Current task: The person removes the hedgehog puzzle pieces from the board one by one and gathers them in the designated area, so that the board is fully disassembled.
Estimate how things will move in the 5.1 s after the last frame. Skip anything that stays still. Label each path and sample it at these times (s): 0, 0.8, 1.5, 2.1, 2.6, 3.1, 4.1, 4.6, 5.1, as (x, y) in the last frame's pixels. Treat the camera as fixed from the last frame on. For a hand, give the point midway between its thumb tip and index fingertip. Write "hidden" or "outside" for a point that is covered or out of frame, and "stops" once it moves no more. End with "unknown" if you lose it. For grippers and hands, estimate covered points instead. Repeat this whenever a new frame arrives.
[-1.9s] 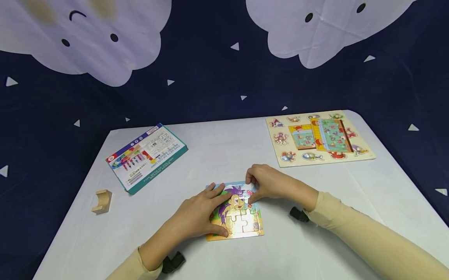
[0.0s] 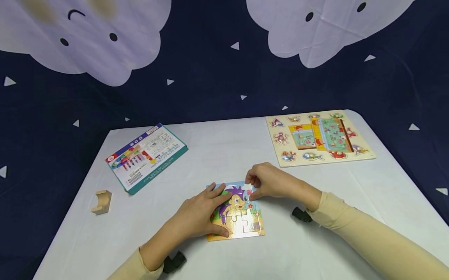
puzzle piece with pink butterfly: (248, 191) (248, 191) (249, 192) (256, 190) (283, 185) (311, 184) (333, 180) stops
right hand: (250, 194) (249, 192) (249, 192) (260, 189) (286, 186) (315, 185) (336, 181) stops

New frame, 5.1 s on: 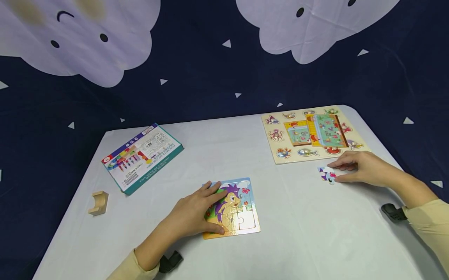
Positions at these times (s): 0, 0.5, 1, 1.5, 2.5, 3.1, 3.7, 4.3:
left hand: (228, 212) (228, 212) (228, 212) (225, 212) (220, 217) stops
right hand: (334, 175) (334, 175) (333, 175) (333, 175) (268, 178) (241, 186) (236, 188) (235, 190)

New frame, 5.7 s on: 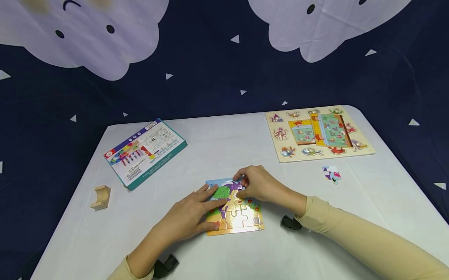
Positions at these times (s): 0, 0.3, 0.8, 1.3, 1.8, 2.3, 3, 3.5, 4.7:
purple and green puzzle piece: (232, 187) (232, 187) (232, 186) (232, 186) (232, 187) (232, 187) (232, 187) (237, 187) (294, 172)
right hand: (236, 190) (237, 190) (237, 189) (236, 190) (236, 190) (236, 190) (237, 190) (243, 187) (299, 175)

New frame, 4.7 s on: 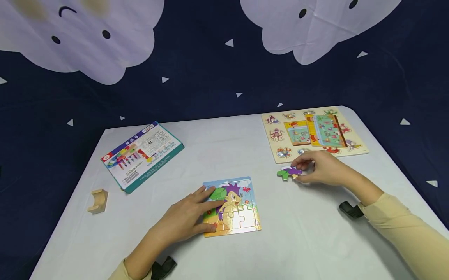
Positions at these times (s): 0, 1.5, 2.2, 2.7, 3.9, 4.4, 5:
right hand: (295, 175) (300, 176) (299, 176) (285, 171) (217, 198) stops

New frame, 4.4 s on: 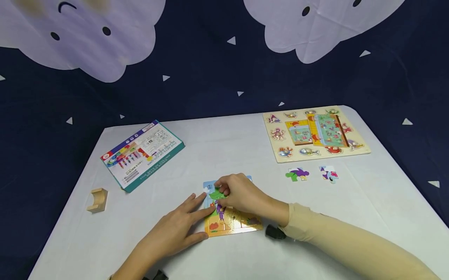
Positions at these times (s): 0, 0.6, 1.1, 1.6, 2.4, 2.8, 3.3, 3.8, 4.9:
blue and green puzzle piece: (214, 192) (214, 191) (214, 192) (215, 191) (214, 191) (214, 192) (220, 189) (237, 182) (268, 177)
right hand: (217, 196) (217, 194) (217, 194) (216, 194) (216, 194) (216, 194) (222, 191) (240, 183) (271, 177)

